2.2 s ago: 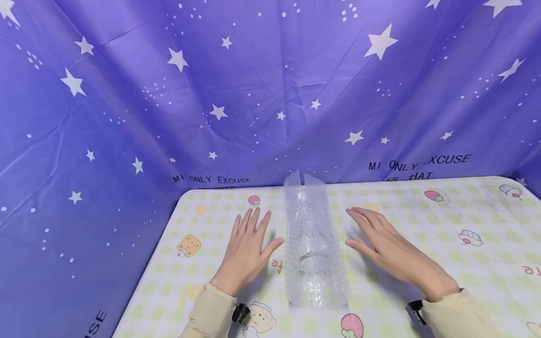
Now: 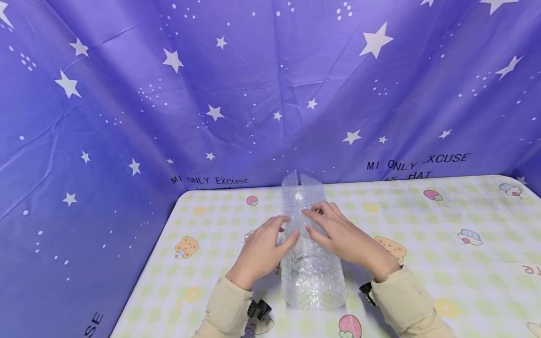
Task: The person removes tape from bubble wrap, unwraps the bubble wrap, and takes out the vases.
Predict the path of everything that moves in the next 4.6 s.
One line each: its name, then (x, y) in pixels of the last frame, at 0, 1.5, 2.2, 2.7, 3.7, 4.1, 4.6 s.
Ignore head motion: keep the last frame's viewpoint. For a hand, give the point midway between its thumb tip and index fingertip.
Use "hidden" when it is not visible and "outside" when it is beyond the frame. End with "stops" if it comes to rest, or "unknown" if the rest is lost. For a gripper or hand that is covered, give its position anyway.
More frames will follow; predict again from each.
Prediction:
left hand: (303, 225) (302, 227) (300, 226) (299, 225) (292, 222) (288, 221) (280, 223)
right hand: (311, 220) (315, 223) (315, 223) (314, 217) (326, 218) (336, 222) (351, 222)

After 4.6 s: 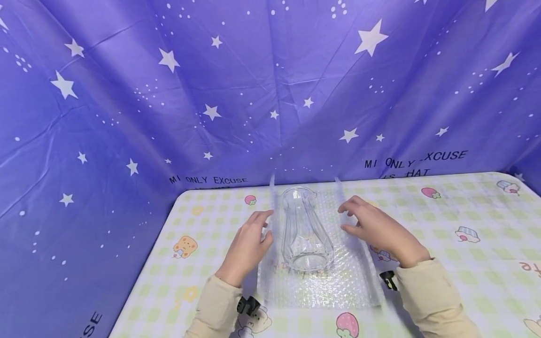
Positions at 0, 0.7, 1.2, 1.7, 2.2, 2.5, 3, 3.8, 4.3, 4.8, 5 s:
left hand: (278, 222) (269, 222) (264, 226) (259, 229) (259, 227) (260, 225) (263, 217) (277, 214) (290, 217) (298, 220) (299, 220)
right hand: (348, 220) (364, 219) (373, 220) (377, 221) (379, 221) (380, 216) (373, 203) (369, 206) (345, 214) (331, 218) (331, 216)

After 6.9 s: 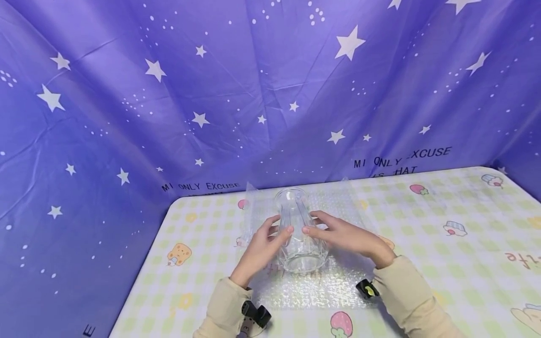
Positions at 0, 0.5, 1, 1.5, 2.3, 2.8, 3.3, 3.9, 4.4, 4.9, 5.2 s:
clear glass vase: (298, 232) (297, 223) (297, 218) (296, 220) (299, 219) (302, 219) (306, 218) (316, 214) (333, 209) (349, 204) (361, 201)
left hand: (293, 221) (293, 218) (292, 216) (294, 219) (299, 220) (302, 220) (306, 219) (318, 216) (335, 211) (351, 206) (362, 203)
right hand: (314, 221) (314, 218) (316, 216) (315, 217) (317, 217) (320, 218) (323, 216) (333, 207) (350, 200) (366, 197) (377, 197)

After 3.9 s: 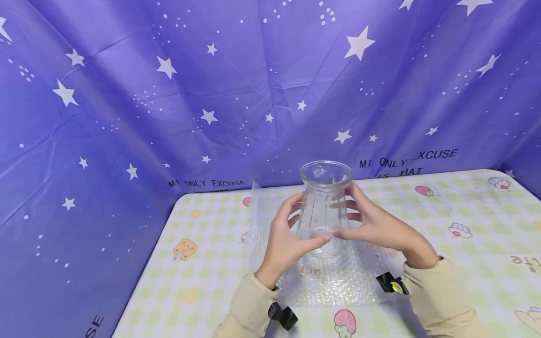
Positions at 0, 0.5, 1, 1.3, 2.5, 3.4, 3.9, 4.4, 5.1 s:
clear glass vase: (323, 212) (339, 208) (356, 203) (368, 200) (406, 196) (416, 197) (416, 203) (419, 209) (418, 213)
left hand: (325, 214) (341, 210) (358, 206) (369, 203) (405, 199) (415, 201) (415, 206) (417, 210) (417, 213)
right hand: (340, 205) (356, 200) (373, 197) (384, 197) (422, 194) (434, 197) (434, 201) (434, 206) (433, 212)

